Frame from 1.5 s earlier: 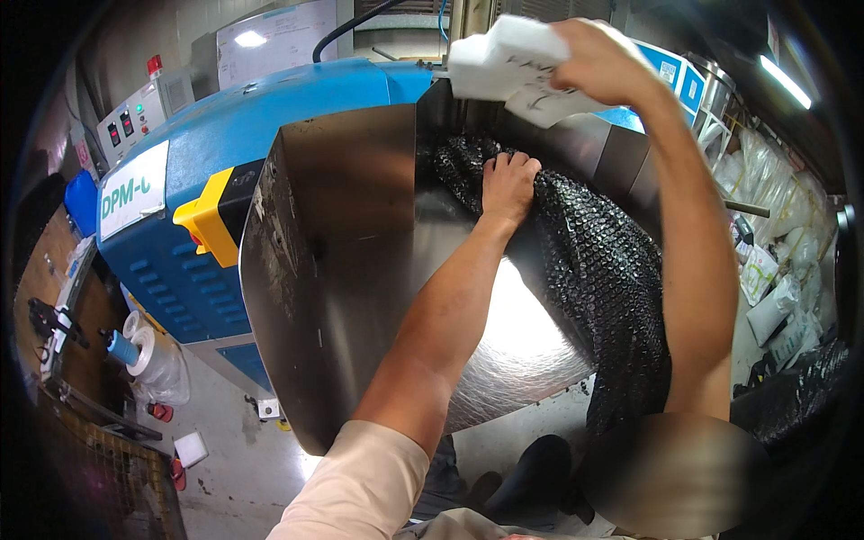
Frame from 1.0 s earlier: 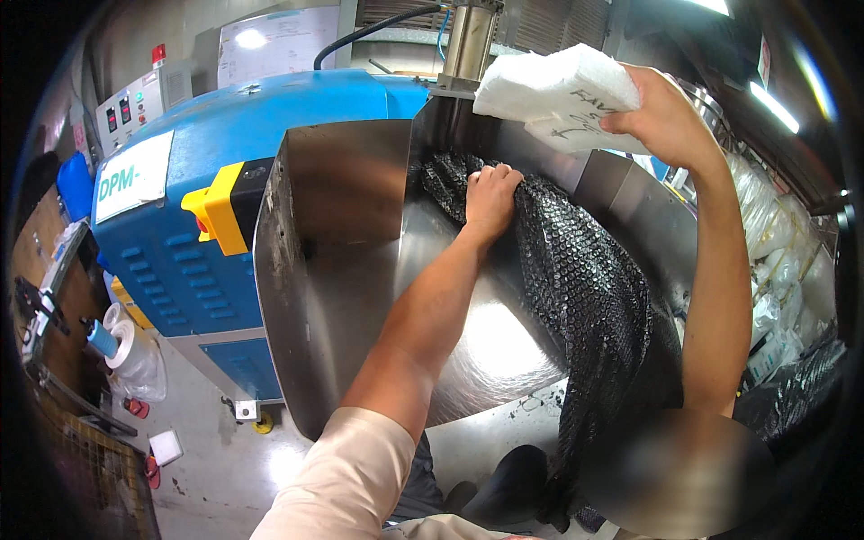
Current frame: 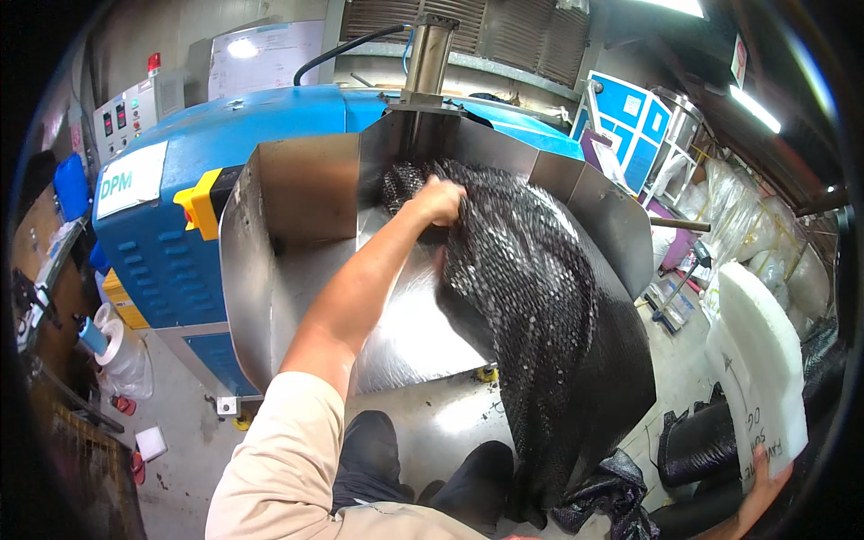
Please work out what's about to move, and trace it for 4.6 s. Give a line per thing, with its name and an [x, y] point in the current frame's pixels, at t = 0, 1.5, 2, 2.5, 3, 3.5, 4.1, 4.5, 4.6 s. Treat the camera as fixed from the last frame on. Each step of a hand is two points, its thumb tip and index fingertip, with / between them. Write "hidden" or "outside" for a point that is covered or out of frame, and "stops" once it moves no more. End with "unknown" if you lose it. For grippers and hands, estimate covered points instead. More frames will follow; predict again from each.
white foam block with writing: [756, 371] [426, 176] [436, 183] [443, 179] [441, 168] [437, 163] [450, 138] [451, 165] [443, 158]
long black bubble wrap sheet: [540, 297] [559, 247] [571, 262] [577, 272] [570, 270] [570, 268] [550, 286] [574, 268] [572, 256]
left hand: [444, 214]/[458, 201] [516, 227]/[514, 209] [533, 255]/[532, 236] [536, 255]/[530, 232] [524, 248]/[487, 210] [509, 249]/[488, 212] [502, 244]/[490, 208] [510, 227]/[503, 213] [517, 230]/[511, 215]
right hand: [767, 448]/[783, 436] [432, 196]/[421, 185] [454, 215]/[437, 206] [458, 209]/[439, 199] [443, 197]/[438, 192] [439, 196]/[431, 190] [492, 156]/[462, 142] [454, 191]/[438, 184] [461, 193]/[445, 186]

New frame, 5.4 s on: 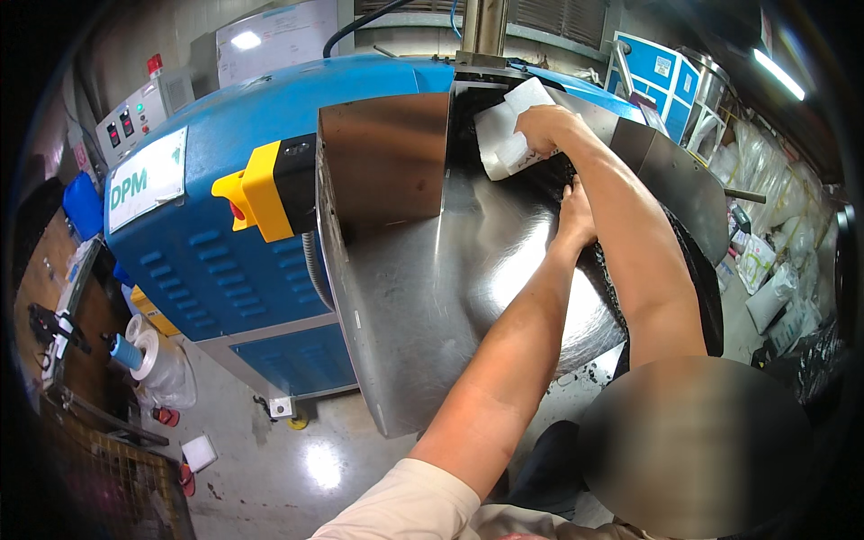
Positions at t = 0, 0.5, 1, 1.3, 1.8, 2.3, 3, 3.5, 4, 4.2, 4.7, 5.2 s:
white foam block with writing: [513, 128] [518, 131] [545, 110] [587, 85] [526, 127] [507, 148] [507, 146] [505, 145] [503, 145] [503, 145] [504, 144] [507, 135]
long black bubble wrap sheet: [689, 263] [694, 271] [632, 257] [647, 260] [634, 250] [681, 250] [672, 246] [667, 250] stops
left hand: [613, 200]/[595, 174] [612, 198]/[601, 182] [597, 210]/[571, 173] [590, 201]/[567, 165] [567, 180]/[547, 148] [597, 183]/[548, 164] [563, 193]/[531, 185] [563, 203]/[528, 193] [567, 207]/[531, 195] [569, 207]/[532, 194] [582, 203]/[543, 186] [583, 197]/[544, 180]
right hand: [551, 154]/[529, 141] [553, 157]/[533, 145] [590, 102]/[568, 93] [635, 91]/[608, 73] [579, 130]/[541, 110] [531, 149]/[518, 146] [527, 152]/[520, 154] [524, 152]/[519, 155] [520, 152]/[518, 155] [521, 151]/[517, 155] [517, 151]/[515, 153] [511, 146]/[512, 146]

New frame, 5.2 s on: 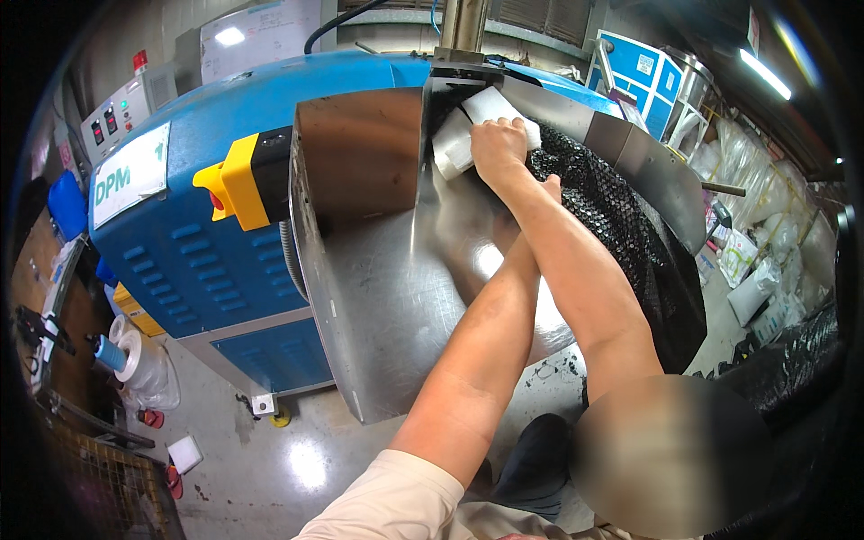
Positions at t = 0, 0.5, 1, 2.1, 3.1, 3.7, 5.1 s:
white foam block with writing: [477, 128] [480, 130] [478, 130] [478, 130] [481, 132] [492, 141] [653, 282]
long black bubble wrap sheet: [640, 246] [637, 252] [634, 252] [634, 251] [635, 252] [651, 250] [573, 230]
left hand: [554, 189]/[514, 173] [548, 188]/[506, 171] [553, 190]/[509, 172] [551, 190]/[506, 170] [554, 192]/[515, 171] [560, 193]/[536, 172] [504, 154]/[492, 136]
right hand: [480, 139]/[481, 139] [485, 147]/[487, 144] [483, 149]/[485, 146] [485, 149]/[487, 145] [486, 149]/[488, 145] [517, 149]/[514, 149] [654, 372]/[673, 349]

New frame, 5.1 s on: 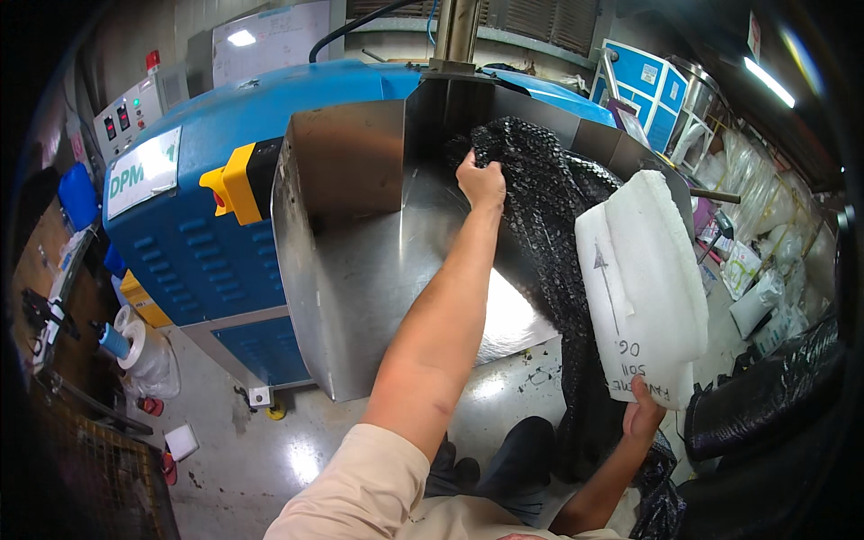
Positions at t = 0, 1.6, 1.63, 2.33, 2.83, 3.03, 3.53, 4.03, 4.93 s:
white foam block with writing: [640, 289] [648, 329] [646, 329] [620, 334] [619, 332] [618, 331] stops
long black bubble wrap sheet: [560, 236] [567, 221] [567, 222] [562, 217] stops
left hand: [494, 161]/[484, 145] [504, 185]/[463, 170] [504, 185]/[464, 170] [507, 186]/[461, 167] [510, 185]/[458, 168] [510, 186]/[459, 168] [508, 180]/[461, 170] [489, 160]/[458, 172] [492, 163]/[465, 174]
right hand: [637, 379]/[660, 357] [650, 423]/[661, 389] [650, 425]/[661, 390] [636, 423]/[648, 392] [635, 421]/[646, 389] stops

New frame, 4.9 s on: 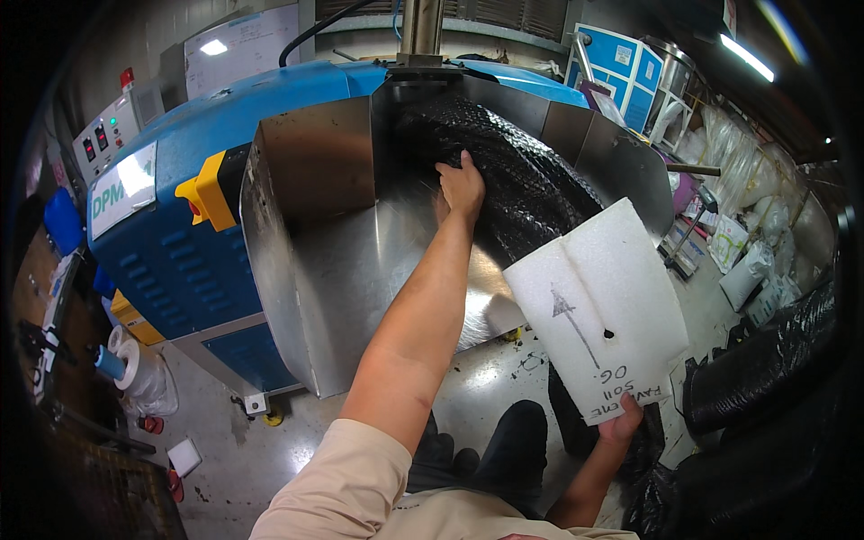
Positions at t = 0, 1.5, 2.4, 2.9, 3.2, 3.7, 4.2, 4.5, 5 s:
white foam block with writing: [598, 310] [597, 309] [597, 306] [600, 305] [598, 306] [590, 312] [535, 417] [498, 408] [511, 400]
long black bubble wrap sheet: [537, 196] [533, 208] [535, 213] [534, 215] [535, 213] [530, 219] [572, 290] [566, 282] [575, 284]
left hand: [464, 151]/[439, 164] [473, 171]/[437, 165] [474, 177]/[439, 163] [470, 178]/[436, 164] [467, 178]/[432, 164] [456, 176]/[441, 167] [461, 177]/[446, 164] [461, 180]/[440, 165] [485, 186]/[461, 171]
right hand: [623, 396]/[632, 363] [618, 394]/[626, 362] [615, 392]/[623, 359] [615, 389]/[621, 358] [614, 391]/[620, 360] [607, 400]/[614, 366] [579, 462]/[586, 433] [517, 444]/[521, 428] [520, 420]/[533, 410]

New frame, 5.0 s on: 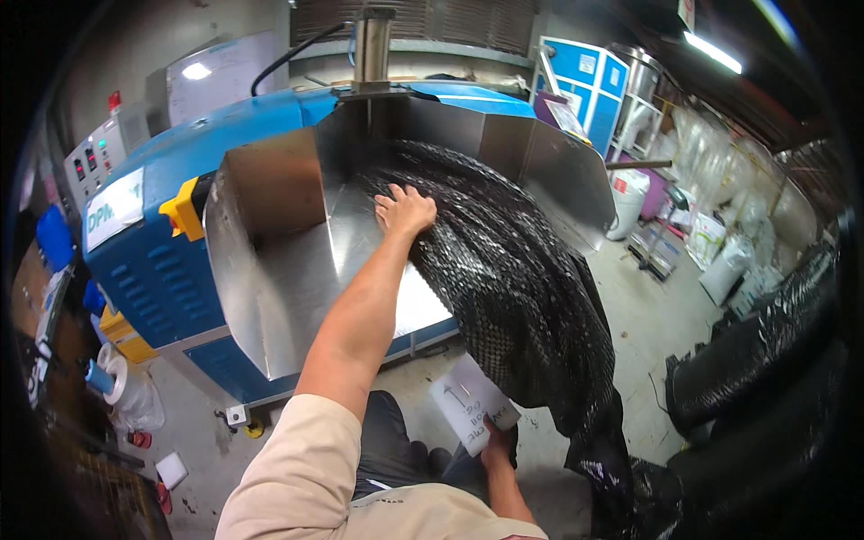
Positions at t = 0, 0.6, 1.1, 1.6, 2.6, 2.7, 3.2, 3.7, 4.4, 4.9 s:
white foam block with writing: [473, 402] [467, 413] [479, 441] [476, 442] [500, 524] [504, 537] outside outside [499, 539] outside
long black bubble wrap sheet: [520, 283] [529, 332] [545, 386] [527, 378] [554, 432] [561, 448] [596, 482] [583, 461] [600, 485] [600, 485]
left hand: [425, 199]/[404, 187] [422, 194]/[399, 187] [414, 193]/[396, 190] [400, 194]/[387, 186] [411, 196]/[396, 187] [417, 200]/[404, 190] [417, 214]/[410, 202] [439, 214]/[432, 204] [402, 486]/[405, 477] [327, 499]/[330, 494]
right hand: [482, 421]/[496, 411] [464, 426]/[472, 426] [474, 455]/[479, 457] [474, 464]/[477, 459] outside outside outside outside outside outside

